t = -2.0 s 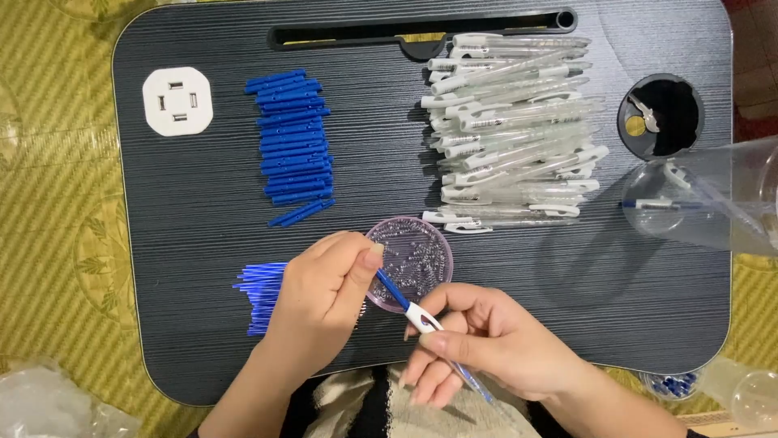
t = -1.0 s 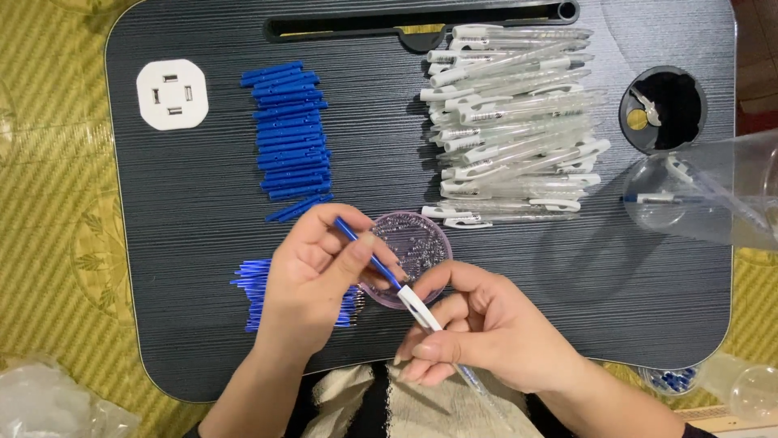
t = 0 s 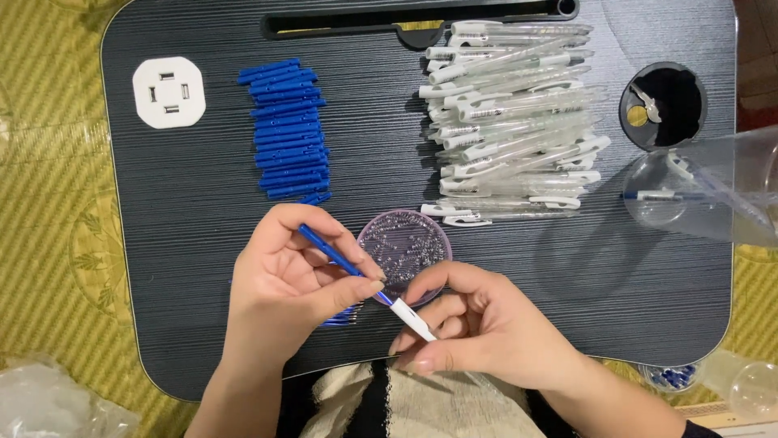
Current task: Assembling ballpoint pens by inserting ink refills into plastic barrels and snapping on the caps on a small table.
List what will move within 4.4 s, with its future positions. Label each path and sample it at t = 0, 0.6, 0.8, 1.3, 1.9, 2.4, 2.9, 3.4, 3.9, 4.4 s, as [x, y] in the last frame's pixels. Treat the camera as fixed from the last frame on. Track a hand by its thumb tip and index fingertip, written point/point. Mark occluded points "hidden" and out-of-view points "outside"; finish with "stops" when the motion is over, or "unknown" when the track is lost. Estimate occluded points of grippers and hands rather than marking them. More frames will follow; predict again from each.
clear pen barrel with white clip: [447, 352] [486, 353] [496, 349] [613, 286] [552, 299] [537, 313] [533, 305] [489, 310] [472, 332] [475, 345]
blue pen plunger cap: [333, 254] [274, 233] [258, 228] [224, 225] [180, 226] [189, 225] [192, 227] [240, 234] [378, 296] [403, 324]
blue ink refill: [388, 301] [369, 280] [358, 270] [336, 258] [307, 251] [313, 252] [316, 254] [362, 270] hidden hidden
left hand: [378, 289]/[338, 237] [330, 252]/[274, 215] [315, 242]/[259, 209] [272, 233]/[214, 206] [235, 226]/[167, 204] [242, 225]/[178, 204] [247, 230]/[184, 208] [293, 244]/[232, 217] [411, 301]/[409, 292] [381, 319]/[383, 305]
right hand: [417, 362]/[406, 308] [445, 350]/[428, 312] [453, 345]/[436, 309] [686, 268]/[674, 251] [491, 287]/[490, 269] [484, 298]/[461, 282] [494, 295]/[463, 270] [458, 309]/[451, 282] [436, 331]/[423, 311] [441, 343]/[419, 342]

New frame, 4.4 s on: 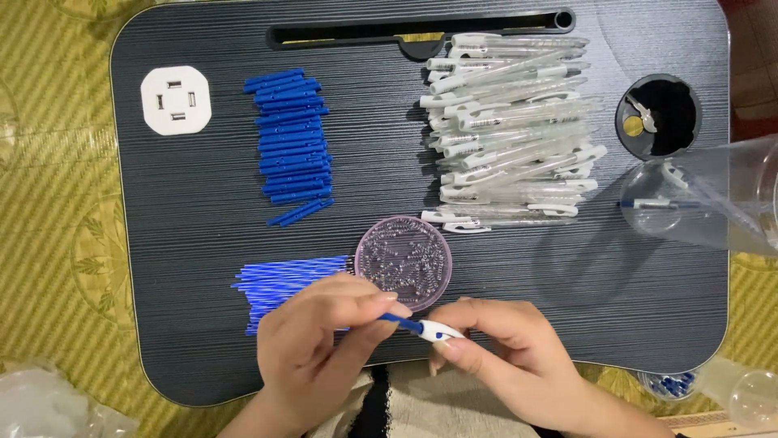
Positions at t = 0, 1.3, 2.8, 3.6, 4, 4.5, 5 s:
clear pen barrel with white clip: [507, 224] [507, 224] [546, 256] [489, 274] [482, 285] [490, 282] [513, 280]
left hand: [384, 319]/[387, 305] [369, 312]/[382, 300] [392, 262]/[393, 262] [392, 290]/[407, 286] [416, 295]/[412, 298] [404, 273]/[392, 266] [304, 235]/[291, 225]

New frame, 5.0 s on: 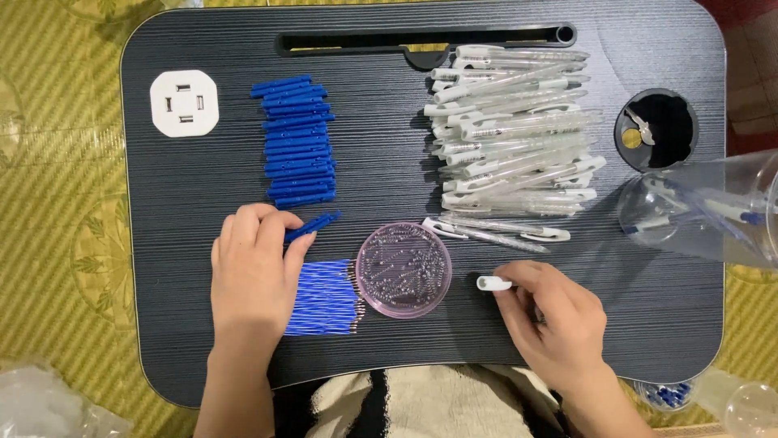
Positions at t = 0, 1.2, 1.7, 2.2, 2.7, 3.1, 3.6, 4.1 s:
clear pen barrel with white clip: [511, 285] [506, 282] [468, 290] [532, 287] [544, 284] [496, 296] [476, 303] [453, 350]
blue pen plunger cap: [300, 229] [281, 242] [346, 271] [265, 361] [384, 328] [382, 311] [390, 309] [390, 326]
blue ink refill: hidden [304, 275] [372, 295] [639, 243] [569, 269] [477, 293] [461, 319] [444, 348]
left hand: [306, 237]/[294, 227] [303, 275]/[301, 277] [356, 306]/[348, 300] [283, 343]/[334, 322] [349, 325]/[353, 309] [352, 318]/[345, 308] [378, 313]/[379, 306] [385, 330]/[387, 312]
right hand: [505, 282]/[503, 278] [496, 281]/[495, 272] [468, 282]/[462, 276] [509, 300]/[498, 290] [534, 297]/[522, 288] [485, 311]/[478, 298] [473, 308]/[464, 286] [453, 359]/[429, 346]

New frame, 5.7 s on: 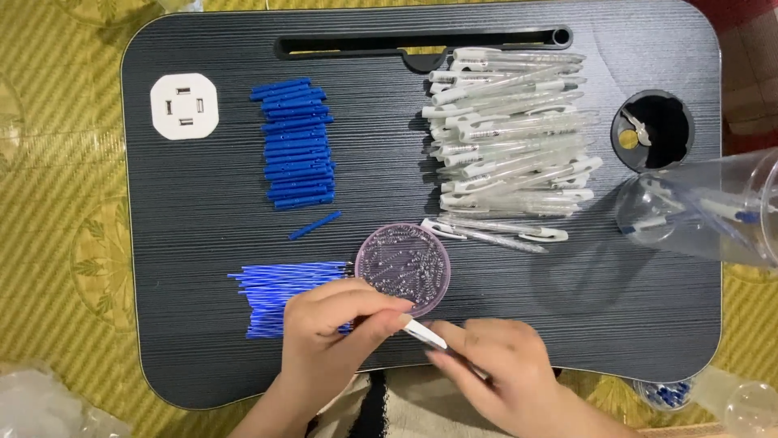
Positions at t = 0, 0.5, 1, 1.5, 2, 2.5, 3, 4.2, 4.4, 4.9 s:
clear pen barrel with white clip: [450, 350] [471, 367] hidden hidden hidden hidden hidden hidden hidden hidden
clear pen barrel with white clip: [484, 238] [484, 238] [484, 238] [484, 238] [497, 254] [525, 270] [489, 280] [512, 300] [522, 299] [510, 302]
left hand: [406, 314]/[407, 308] [442, 362]/[432, 344] [413, 322]/[426, 332] [400, 319]/[416, 327] [367, 275]/[366, 276] [388, 271]/[386, 268] [401, 290]/[408, 284] [379, 273]/[375, 258] [319, 245]/[315, 228] [316, 270]/[313, 277]
right hand: [434, 355]/[427, 332] [464, 371]/[449, 335] unknown

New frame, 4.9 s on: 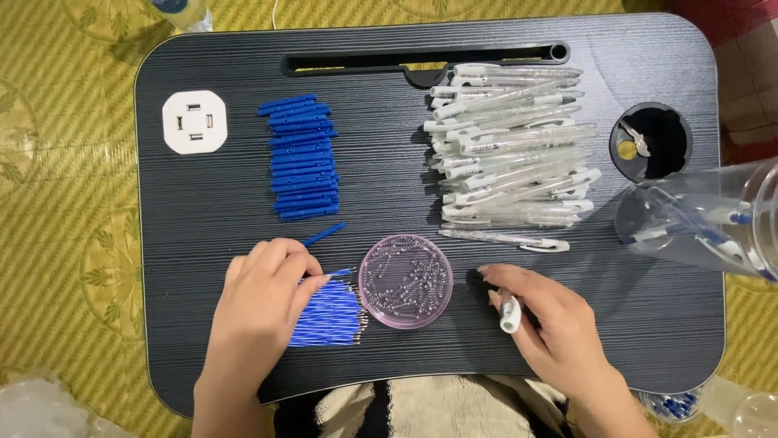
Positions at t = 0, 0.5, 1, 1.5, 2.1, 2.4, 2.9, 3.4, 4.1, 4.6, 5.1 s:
clear pen barrel with white clip: [508, 308] [465, 288] [464, 299] [500, 291] [502, 287] [501, 288] [501, 288] [506, 284] [494, 286] [496, 289] [470, 315]
blue ink refill: [306, 281] [365, 300] [366, 326] [408, 322] [414, 313] [413, 312] [413, 310] [418, 302] [388, 295] [422, 305] [452, 315]
blue pen plunger cap: [321, 236] [321, 236] [321, 236] [321, 236] [353, 231] [352, 222] [354, 226] [333, 224] [322, 267] [340, 298] [400, 313]
left hand: [319, 278]/[317, 284] [357, 310]/[352, 306] [361, 381]/[336, 355] [323, 250]/[312, 239] [324, 248]/[316, 239] [352, 253]/[341, 234] [359, 233]/[358, 220] [332, 254]/[356, 245] [341, 297]/[359, 285] [348, 303]/[330, 281] [391, 317]/[381, 294]
right hand: [498, 300]/[488, 278] [480, 287]/[469, 264] [473, 298]/[461, 275] [494, 295]/[481, 277] [499, 292]/[486, 272] [496, 292]/[485, 273] [497, 292]/[487, 273] [499, 291]/[490, 273] [492, 291]/[483, 270] [492, 294]/[482, 272] [462, 321]/[449, 292]

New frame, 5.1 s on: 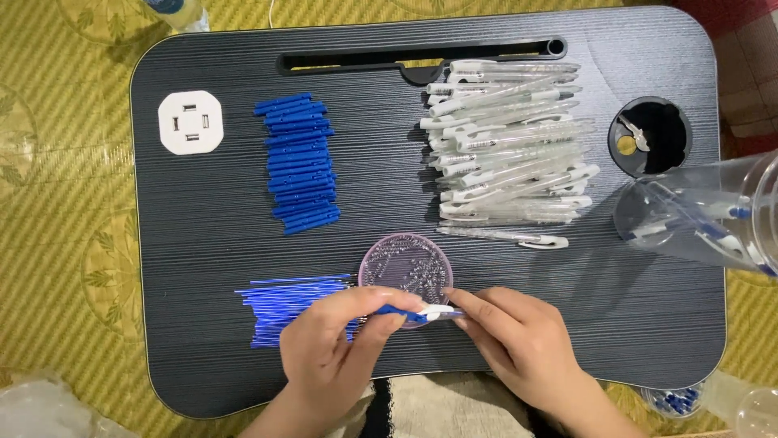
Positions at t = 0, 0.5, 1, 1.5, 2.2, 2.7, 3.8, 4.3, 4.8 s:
clear pen barrel with white clip: [469, 314] [469, 317] [463, 332] [531, 354] hidden hidden hidden hidden hidden
blue ink refill: [452, 314] [456, 317] [458, 332] hidden hidden hidden hidden hidden hidden
clear pen barrel with white clip: [503, 236] [503, 236] [503, 236] [503, 236] [503, 236] [523, 265] [515, 286] [498, 280] [518, 270]
left hand: [390, 316]/[380, 294] [389, 308]/[403, 293] [407, 310]/[406, 304] [442, 344]/[446, 321] [404, 317]/[414, 301] [409, 289]/[407, 277] [410, 309]/[418, 287] [423, 316]/[428, 279] [400, 296]/[402, 276]
right hand: [462, 319]/[449, 291] [464, 326]/[446, 296] [468, 340]/[452, 316] [527, 349]/[525, 316] [647, 274]/[629, 273] [524, 277]/[521, 263] [503, 289]/[502, 284] [494, 277]/[488, 279] [513, 269]/[508, 268]

